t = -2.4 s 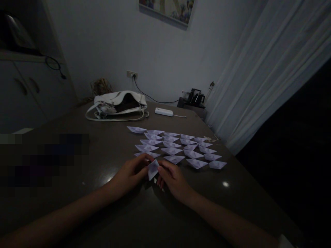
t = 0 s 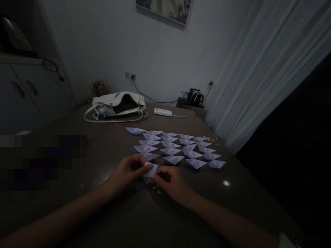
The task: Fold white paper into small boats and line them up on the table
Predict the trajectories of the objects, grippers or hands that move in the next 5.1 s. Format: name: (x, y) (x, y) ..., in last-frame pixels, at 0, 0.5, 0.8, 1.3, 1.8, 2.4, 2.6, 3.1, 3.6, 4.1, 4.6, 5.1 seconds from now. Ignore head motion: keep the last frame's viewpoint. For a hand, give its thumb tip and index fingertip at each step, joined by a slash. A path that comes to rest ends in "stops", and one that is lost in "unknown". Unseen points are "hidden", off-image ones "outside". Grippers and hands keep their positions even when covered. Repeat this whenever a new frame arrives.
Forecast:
white folded paper boat: (151, 170) (152, 172) (156, 167) (152, 177) (150, 184) (150, 185) (150, 185) (152, 185) (153, 183) (150, 189) (149, 190) (150, 192)
left hand: (156, 166)/(149, 170) (156, 167)/(150, 169) (158, 168)/(153, 178) (153, 174)/(149, 182) (149, 180)/(147, 179) (151, 186)/(153, 187) (150, 186)/(153, 186) (150, 189)/(151, 185) (153, 193)/(150, 184) (149, 187)/(149, 185) (145, 186)/(147, 185) (143, 187)/(149, 186)
right hand: (152, 177)/(152, 183) (150, 178)/(152, 185) (153, 174)/(156, 181) (154, 176)/(158, 186) (157, 180)/(155, 180) (156, 181)/(157, 183) (156, 188)/(158, 188) (158, 177)/(157, 176) (157, 182)/(155, 182) (152, 187)/(152, 187) (149, 190)/(150, 187) (148, 195)/(150, 189)

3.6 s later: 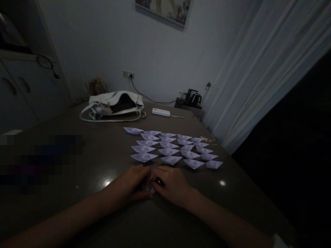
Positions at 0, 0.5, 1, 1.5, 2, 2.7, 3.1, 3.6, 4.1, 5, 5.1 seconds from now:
white folded paper boat: (151, 184) (148, 189) (147, 191) (148, 192) (148, 192) (148, 187) (149, 188) (149, 189) (149, 188) (150, 181) (153, 180)
left hand: (151, 194)/(147, 185) (147, 187)/(146, 185) (143, 187)/(144, 186) (141, 188)/(146, 187) (143, 187)/(146, 186) (140, 185)/(147, 192) (145, 193)/(149, 191) (146, 194)/(150, 192) (147, 193)/(151, 193) (147, 175)/(148, 181) (149, 177)/(149, 182)
right hand: (154, 182)/(153, 183) (150, 187)/(150, 188) (146, 191)/(147, 188) (146, 196)/(147, 190) (145, 195)/(149, 187) (155, 188)/(151, 186) (155, 184)/(156, 183) (155, 192)/(155, 192) (149, 198)/(153, 194) (153, 180)/(153, 179) (154, 175)/(153, 176)

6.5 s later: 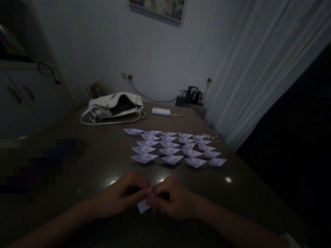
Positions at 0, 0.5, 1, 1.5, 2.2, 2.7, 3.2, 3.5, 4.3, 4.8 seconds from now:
white folded paper boat: (145, 203) (143, 203) (152, 177) (150, 177) (150, 183) (150, 187) (149, 193) (150, 195) (148, 179) (150, 174)
left hand: (154, 190)/(146, 205) (149, 188)/(146, 194) (150, 177)/(147, 193) (152, 175)/(145, 194) (154, 189)/(147, 204) (154, 195)/(142, 210) (153, 185)/(146, 205) (153, 185)/(145, 201) (151, 173)/(149, 184) (149, 168)/(146, 179)
right hand: (147, 203)/(154, 214) (146, 202)/(154, 215) (156, 177)/(158, 193) (154, 182)/(156, 196) (153, 187)/(156, 203) (149, 193)/(158, 210) (151, 187)/(159, 206) (152, 185)/(161, 202) (153, 182)/(152, 192) (157, 176)/(156, 186)

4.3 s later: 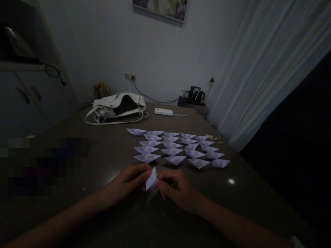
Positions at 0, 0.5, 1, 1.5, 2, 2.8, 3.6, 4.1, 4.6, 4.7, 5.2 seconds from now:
white folded paper boat: (152, 179) (153, 174) (157, 167) (157, 168) (159, 171) (159, 169) (151, 185) (150, 185) (149, 186) (149, 186) (150, 198)
left hand: (154, 172)/(152, 183) (152, 168)/(149, 179) (152, 167)/(148, 170) (151, 167)/(148, 168) (151, 169)/(152, 167) (150, 170)/(154, 167) (152, 177)/(147, 183) (150, 182)/(146, 182) (149, 183)/(147, 180) (149, 183)/(148, 180) (152, 196)/(152, 197)
right hand: (156, 182)/(155, 192) (160, 176)/(159, 186) (166, 169)/(163, 180) (165, 171)/(164, 182) (168, 171)/(168, 180) (168, 168)/(170, 177) (158, 177)/(158, 179) (157, 184)/(156, 184) (156, 191)/(157, 192) (154, 194)/(155, 194) (157, 188)/(157, 187)

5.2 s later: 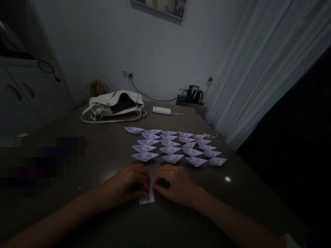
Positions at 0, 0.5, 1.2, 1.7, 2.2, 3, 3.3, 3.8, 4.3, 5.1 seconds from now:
white folded paper boat: (147, 196) (147, 196) (147, 196) (147, 196) (147, 196) (150, 200) (150, 194) (150, 190) (149, 189) (145, 184)
left hand: (150, 194)/(150, 195) (150, 196)/(150, 196) (149, 196)/(150, 195) (149, 196)/(150, 195) (148, 197)/(149, 194) (147, 198)/(152, 201) (146, 188)/(148, 193) (146, 186)/(153, 182) (149, 196)/(151, 184) (148, 194)/(147, 183)
right hand: (155, 186)/(155, 185) (155, 198)/(154, 200) (155, 188)/(153, 188) (155, 183)/(156, 184) (154, 187)/(154, 187) (159, 181)/(156, 181) (156, 184)/(153, 183) (154, 200)/(155, 184) (153, 195)/(156, 185) (149, 186)/(150, 185)

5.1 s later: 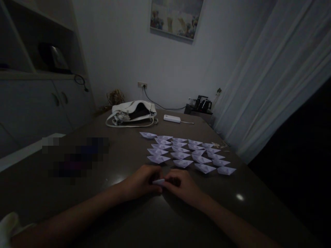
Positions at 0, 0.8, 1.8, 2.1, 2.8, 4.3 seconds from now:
white folded paper boat: (159, 183) (167, 182) (166, 171) (167, 167) (167, 160) (162, 170)
left hand: (162, 192)/(160, 183) (163, 177)/(163, 179) (156, 167)/(158, 169) (155, 165)/(157, 166) (154, 159)/(153, 160) (164, 174)/(162, 174)
right hand: (162, 185)/(163, 185) (166, 178)/(166, 179) (174, 170)/(174, 171) (177, 167)/(177, 168) (181, 160)/(182, 161) (169, 174)/(170, 169)

